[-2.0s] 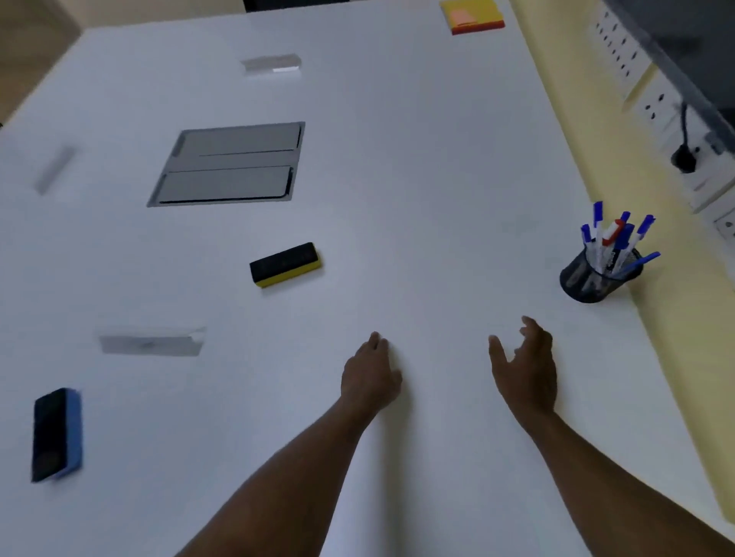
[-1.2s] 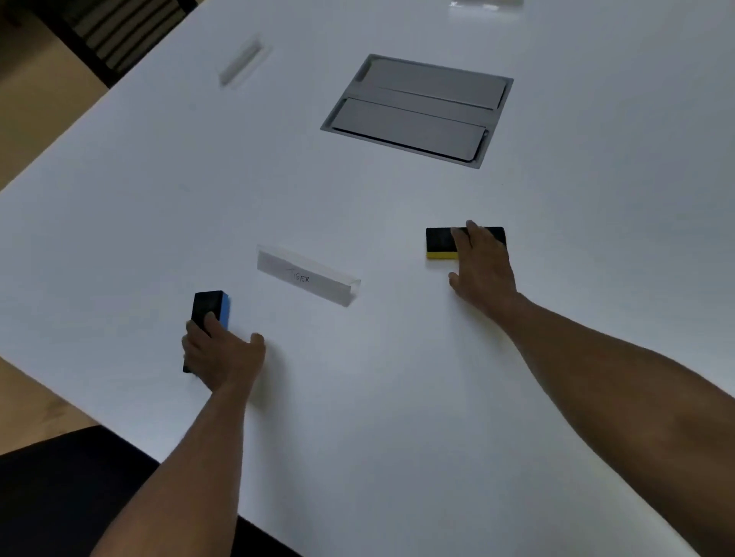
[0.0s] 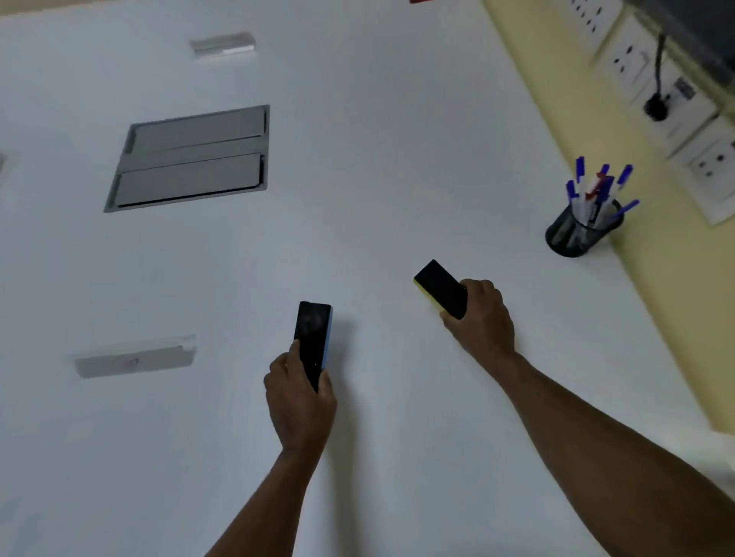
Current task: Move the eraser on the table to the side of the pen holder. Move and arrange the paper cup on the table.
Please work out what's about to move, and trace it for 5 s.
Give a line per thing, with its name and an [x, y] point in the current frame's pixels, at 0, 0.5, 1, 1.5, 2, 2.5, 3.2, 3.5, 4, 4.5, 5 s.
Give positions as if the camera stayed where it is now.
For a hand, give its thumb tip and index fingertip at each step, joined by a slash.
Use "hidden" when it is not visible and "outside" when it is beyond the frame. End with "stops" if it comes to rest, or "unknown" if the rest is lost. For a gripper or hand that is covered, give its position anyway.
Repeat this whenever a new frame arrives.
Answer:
blue and black eraser: [312, 342] [514, 325] [580, 324] [600, 308] [573, 315] [576, 313] [583, 308] [591, 318] [585, 320] stops
yellow and black eraser: [443, 289] [622, 314] [630, 314] [632, 315] [635, 319] [612, 322] [629, 309] [642, 311] [646, 325] stops
white paper cup: hidden hidden hidden hidden hidden outside outside outside outside outside [588, 380]
left hand: [333, 377]/[305, 345] [507, 358]/[487, 318] [590, 356]/[561, 316] [607, 331]/[570, 304] [591, 324]/[553, 325] [598, 339]/[553, 331] [626, 335]/[571, 318] [601, 338]/[556, 331] [499, 404]/[473, 359] [499, 418]/[472, 374] [539, 384]/[501, 378]
right hand: [452, 318]/[473, 294] [609, 336]/[646, 328] [620, 336]/[660, 324] [624, 347]/[669, 335] [635, 331]/[656, 334] [607, 337]/[645, 334] [627, 323]/[667, 316] [649, 315]/[673, 306] [657, 404]/[686, 377] [705, 457]/[710, 431] [573, 361]/[555, 357]

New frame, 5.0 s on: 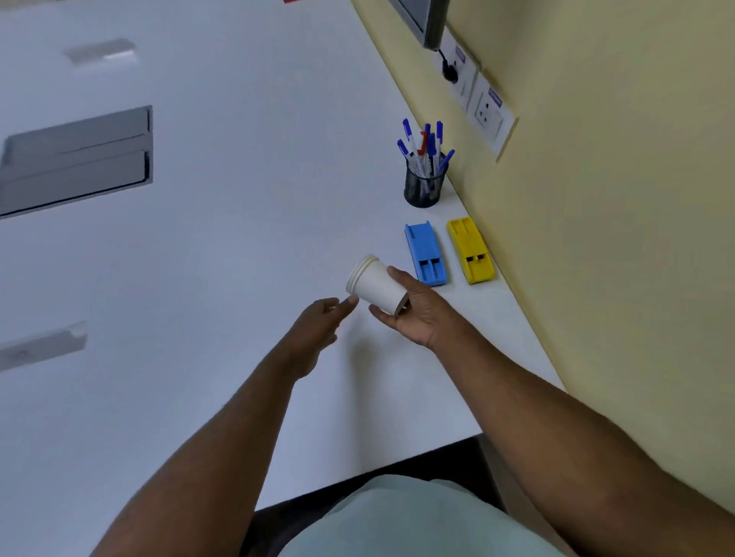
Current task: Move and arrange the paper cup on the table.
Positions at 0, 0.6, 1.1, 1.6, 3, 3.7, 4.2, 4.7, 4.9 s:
white paper cup: [367, 279] [210, 329] [162, 349] [115, 310] [133, 303] stops
white paper cup: [372, 283] [224, 334] [180, 352] [114, 381] outside hidden hidden hidden hidden
white paper cup: [380, 287] [218, 345] [164, 362] [95, 394] outside hidden hidden hidden hidden
left hand: [351, 297]/[343, 306] [232, 333]/[200, 326] [187, 365]/[153, 339] [112, 383]/[71, 384] outside unknown
right hand: [377, 274]/[376, 278] [246, 317]/[243, 317] [188, 342]/[192, 345] [128, 297]/[138, 302] outside unknown

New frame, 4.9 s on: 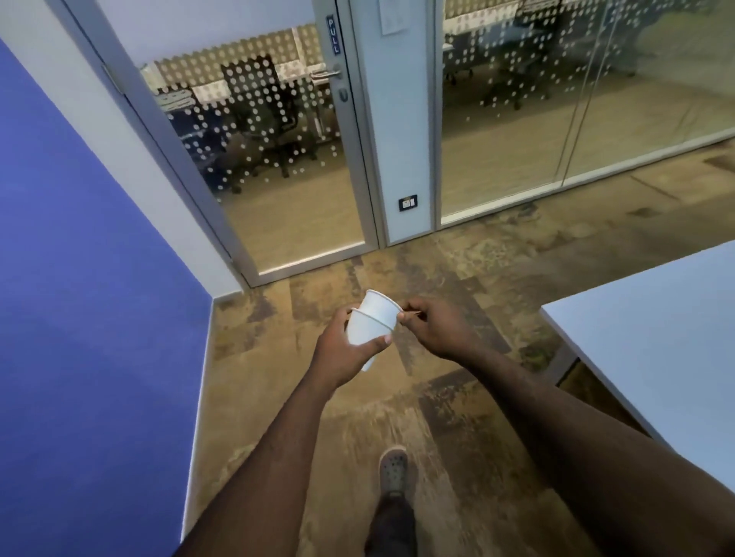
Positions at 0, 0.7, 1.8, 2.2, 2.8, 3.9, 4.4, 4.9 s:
white paper cup: [377, 314] [465, 190] [733, 179] outside outside outside stops
white paper cup: [365, 333] [444, 188] [705, 162] outside outside outside outside outside
left hand: [392, 334]/[361, 307] [459, 191]/[455, 174] [699, 165]/[733, 160] outside outside outside outside outside
right hand: [400, 312]/[397, 319] [480, 186]/[477, 191] outside/[734, 170] outside outside outside outside outside

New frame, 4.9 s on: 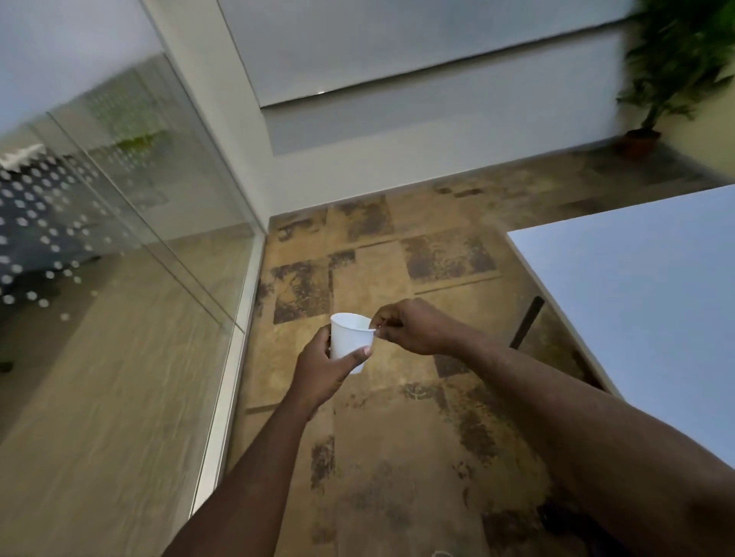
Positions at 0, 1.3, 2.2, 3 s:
white paper cup: [351, 340] [459, 141] [616, 107] outside
left hand: [370, 343]/[349, 325] [464, 144]/[458, 141] [608, 112]/[629, 106] outside
right hand: [379, 328]/[373, 330] [472, 142]/[469, 142] [619, 107]/[619, 114] outside

